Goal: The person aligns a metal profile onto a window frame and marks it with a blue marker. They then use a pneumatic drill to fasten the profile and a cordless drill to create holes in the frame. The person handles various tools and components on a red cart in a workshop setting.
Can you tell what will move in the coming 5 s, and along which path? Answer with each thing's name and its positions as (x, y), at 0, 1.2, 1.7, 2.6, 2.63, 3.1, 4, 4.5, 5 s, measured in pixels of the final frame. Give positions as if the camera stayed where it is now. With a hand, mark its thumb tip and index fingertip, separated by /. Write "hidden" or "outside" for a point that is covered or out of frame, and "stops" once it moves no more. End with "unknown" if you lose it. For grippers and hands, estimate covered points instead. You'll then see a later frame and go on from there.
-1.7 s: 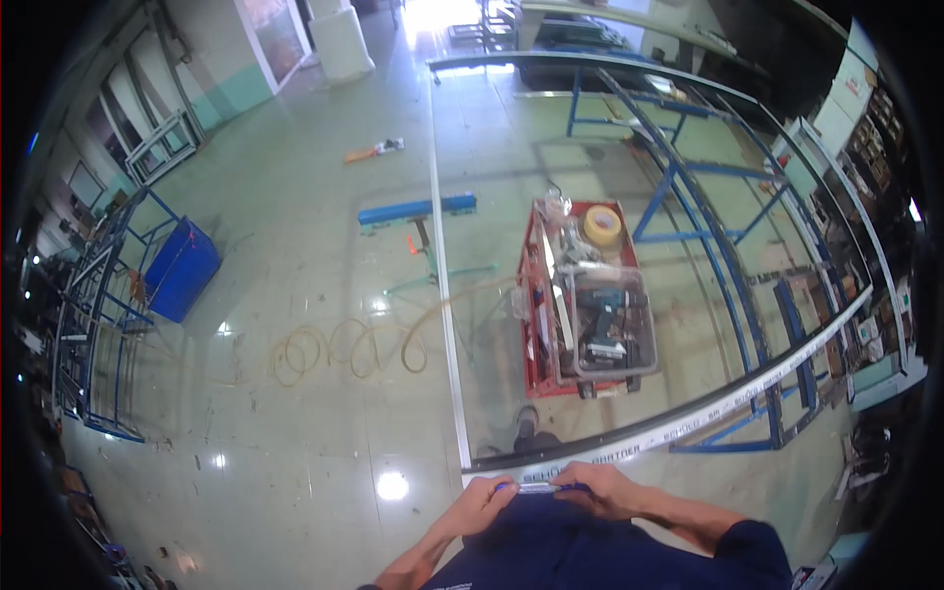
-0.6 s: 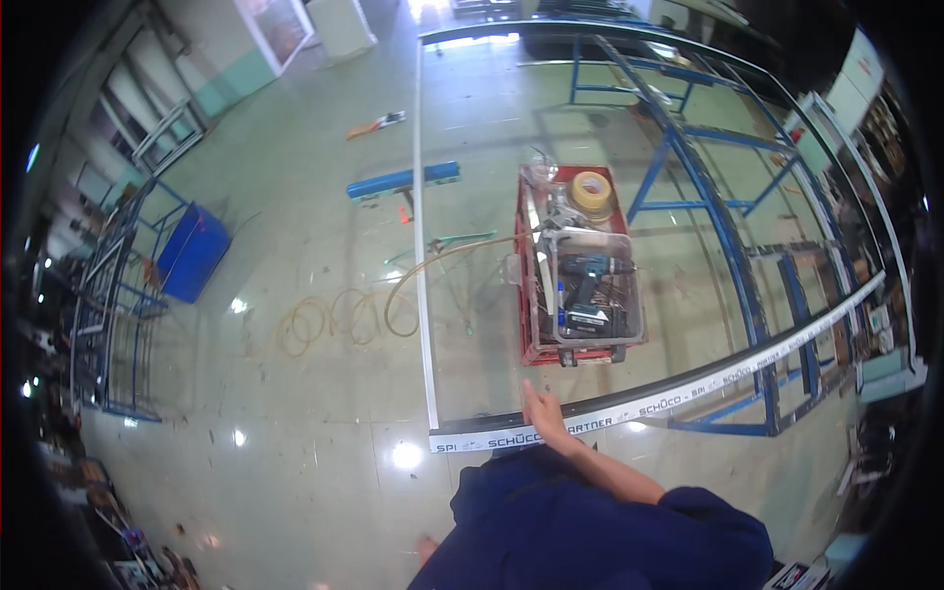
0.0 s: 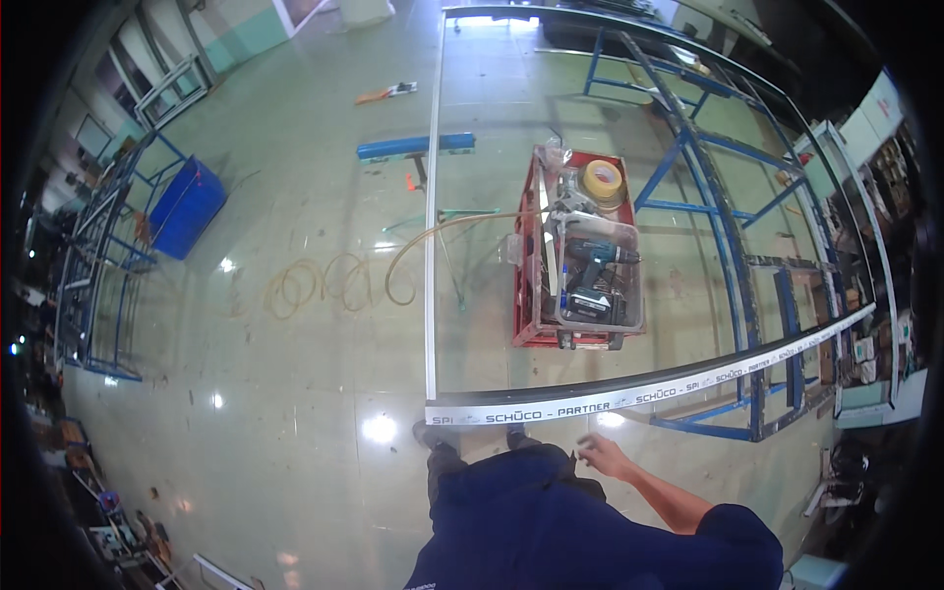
silver pneumatic drill: (569, 198) (569, 198) (569, 198) (581, 206) (587, 208) (601, 159) (254, 77) (177, 62) (290, 16)
yellow coiled air hose: (342, 283) (342, 283) (342, 283) (349, 213) (354, 212) (312, 200) (183, 154) (237, 121) hidden
left hand: (427, 516)/(419, 513) (322, 464)/(324, 462) (298, 373)/(301, 372) (301, 255)/(302, 256) (307, 258)/(308, 259) (310, 241)/(311, 242) (236, 88)/(266, 76) (160, 68)/(178, 55) (289, 10)/(289, 6)
right hand: (576, 452)/(577, 450) (392, 388)/(396, 408) (378, 275)/(384, 292) (569, 223)/(562, 226) (574, 223)/(567, 226) (617, 173)/(608, 174) (256, 63)/(254, 68) (265, 101)/(267, 97) (345, 18)/(361, 10)

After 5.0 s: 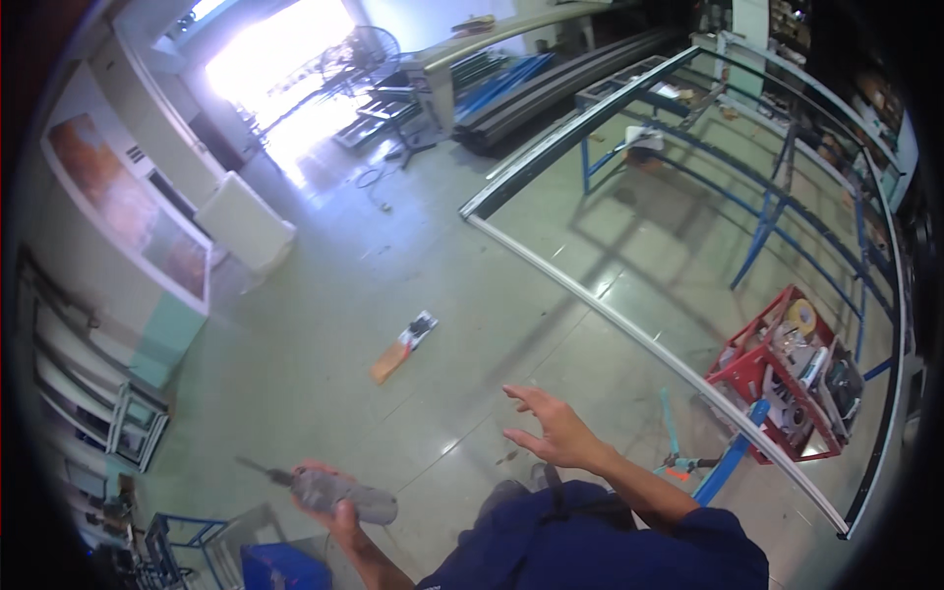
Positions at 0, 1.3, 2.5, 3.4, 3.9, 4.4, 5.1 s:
silver pneumatic drill: (339, 494) (545, 276) (510, 244) stops
long ribbed silver metal profile: (664, 354) (664, 354) (522, 271) stops
yellow coiled air hose: hidden hidden (526, 367) (556, 345) (558, 348) (568, 332) (576, 327)
left hand: (342, 504)/(300, 468) (537, 278)/(529, 288) (470, 219)/(478, 226) (482, 223)/(479, 225) stops
right hand: (511, 437)/(511, 391) (541, 299)/(541, 283) (506, 253)/(504, 239) (510, 250)/(507, 239) stops

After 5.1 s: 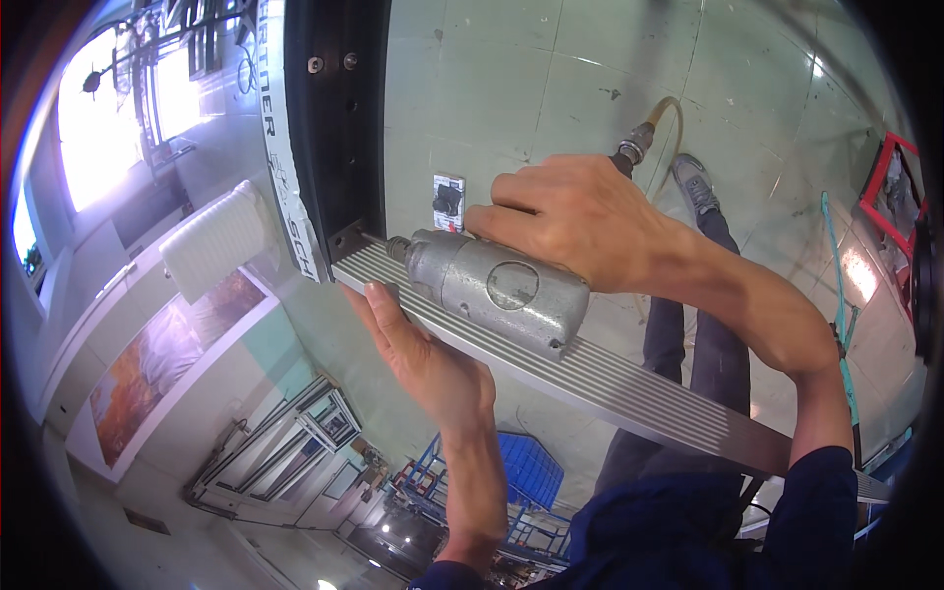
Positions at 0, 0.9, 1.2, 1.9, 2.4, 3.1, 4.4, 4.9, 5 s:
silver pneumatic drill: (496, 289) (501, 293) (499, 297) (512, 272) (537, 274) (515, 270) stops
long ribbed silver metal profile: (605, 383) (605, 389) (601, 388) (595, 383) (570, 365) (564, 359) (571, 365) stops
yellow coiled air hose: (673, 108) (657, 164) (650, 183) (648, 157) hidden hidden hidden hidden hidden
left hand: (360, 297)/(375, 255) (357, 298)/(386, 258) (356, 301)/(388, 261) (357, 301)/(385, 259) (444, 297)/(416, 254) (480, 294)/(433, 259) (467, 295)/(396, 261) stops
right hand: (513, 244)/(495, 226) (510, 276)/(485, 231) (509, 279)/(485, 244) (521, 257)/(496, 221) (529, 261)/(492, 223) (510, 271)/(476, 228) stops

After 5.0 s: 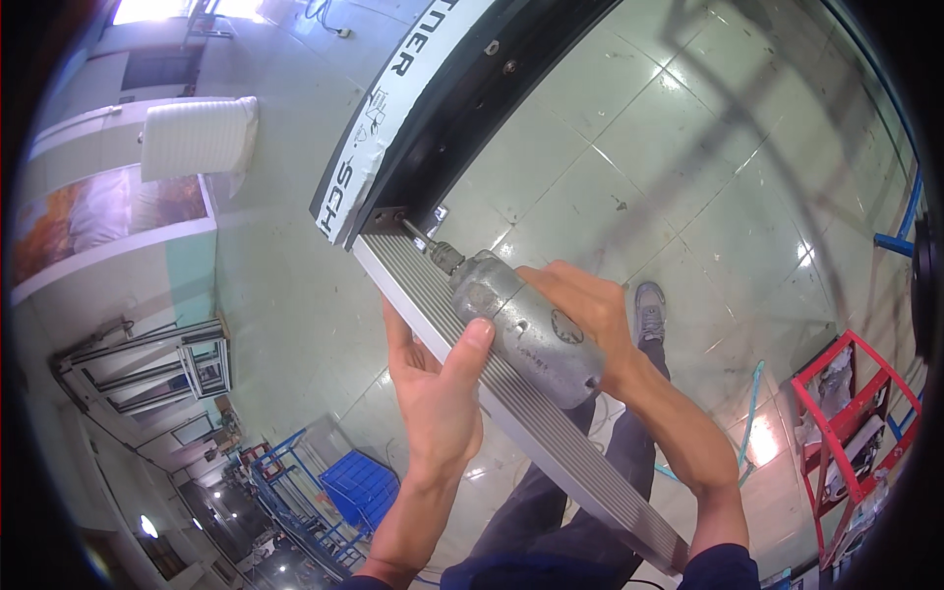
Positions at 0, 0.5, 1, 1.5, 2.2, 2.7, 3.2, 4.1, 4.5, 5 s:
silver pneumatic drill: (525, 327) (524, 328) (529, 338) (542, 343) (608, 383) (652, 373) (789, 524) (869, 474) stops
long ribbed silver metal profile: (534, 428) (535, 429) (540, 433) (536, 433) (543, 435) (612, 496) (689, 543) outside outside hidden
yellow coiled air hose: hidden hidden hidden hidden hidden hidden outside (780, 540) (791, 561) (791, 561)
left hand: (485, 327)/(413, 262) (483, 326)/(418, 263) (373, 297)/(424, 257) (345, 262)/(391, 231) (403, 256)/(413, 230) (465, 318)/(482, 293) (481, 360)/(500, 333) (813, 552)/(859, 509) (836, 536)/(840, 527) unknown
right hand: (519, 322)/(515, 276) (519, 326)/(513, 280) (533, 336)/(526, 291) (538, 341)/(533, 295) (590, 381)/(589, 337) (673, 404)/(703, 345) (802, 532)/(799, 527) unknown

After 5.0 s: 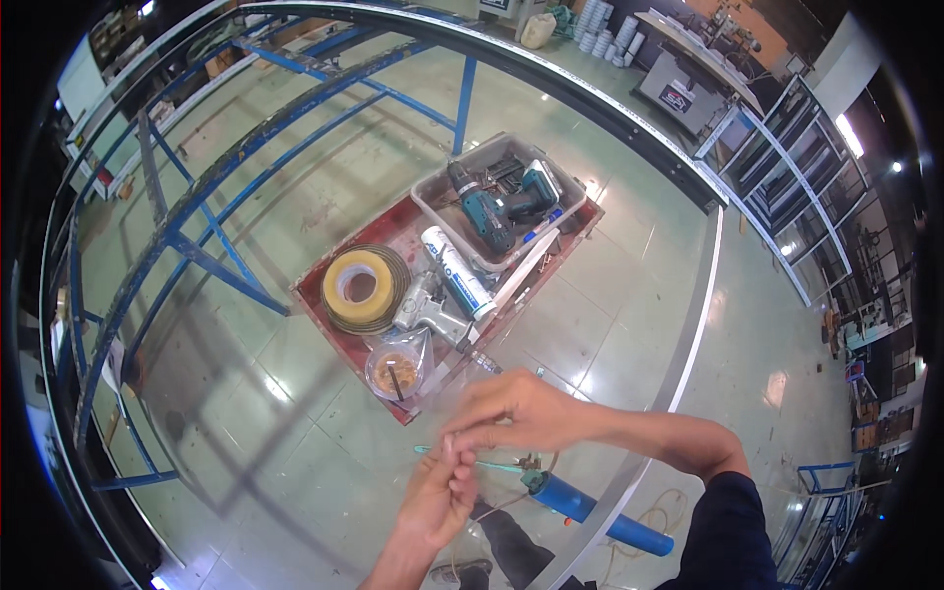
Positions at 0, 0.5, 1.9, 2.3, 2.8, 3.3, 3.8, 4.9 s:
long ribbed silver metal profile: (637, 465) (623, 488) (654, 519) outside outside (243, 467) (158, 356) (87, 307)
left hand: (434, 439)/(456, 447) outside outside outside outside (167, 426)/(195, 415) (234, 441)/(252, 443) (112, 368)/(103, 364)
right hand: (465, 446)/(447, 433) (498, 247)/(511, 233) (679, 426)/(675, 427) (848, 395)/(839, 383) unknown

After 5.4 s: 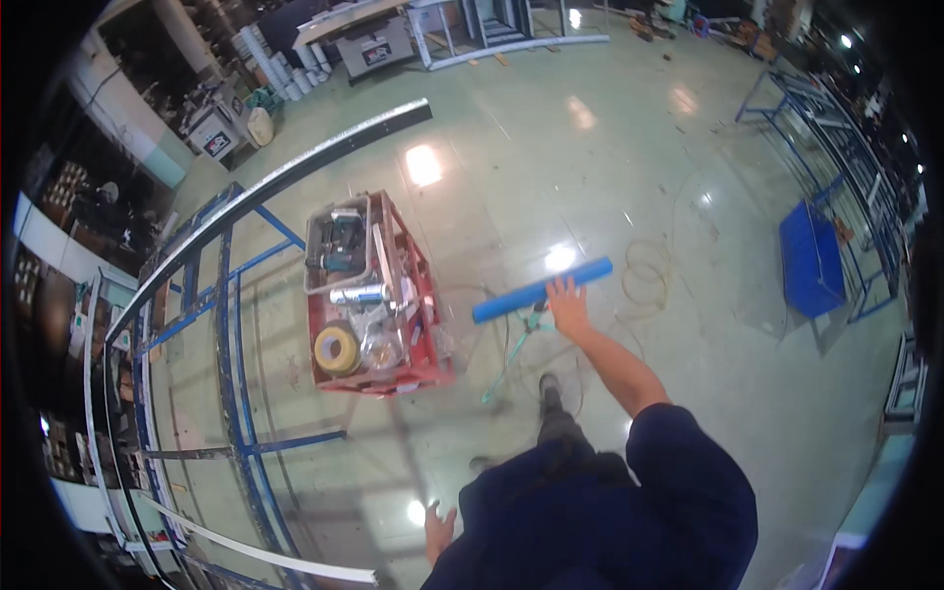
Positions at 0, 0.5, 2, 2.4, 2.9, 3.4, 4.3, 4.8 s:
blue roller stand with teal legs: (541, 291) (566, 240) (604, 175) (604, 175) hidden hidden hidden hidden
teal cordless drill: (338, 246) (338, 246) (338, 246) (338, 246) (338, 246) (338, 246) (335, 183) (406, 141)
left hand: (456, 508)/(436, 500) (499, 486)/(483, 486) (450, 288)/(451, 295) (448, 303)/(440, 315) (455, 318)/(457, 328) (391, 276)/(398, 265) (395, 277)/(397, 269) (337, 172)/(351, 149)
right hand: (554, 306)/(551, 282) (593, 239)/(582, 226) (541, 200)/(545, 198) (556, 153)/(555, 146) (501, 177)/(484, 164) (356, 225)/(333, 224) (334, 178)/(322, 182) (397, 157)/(402, 149)

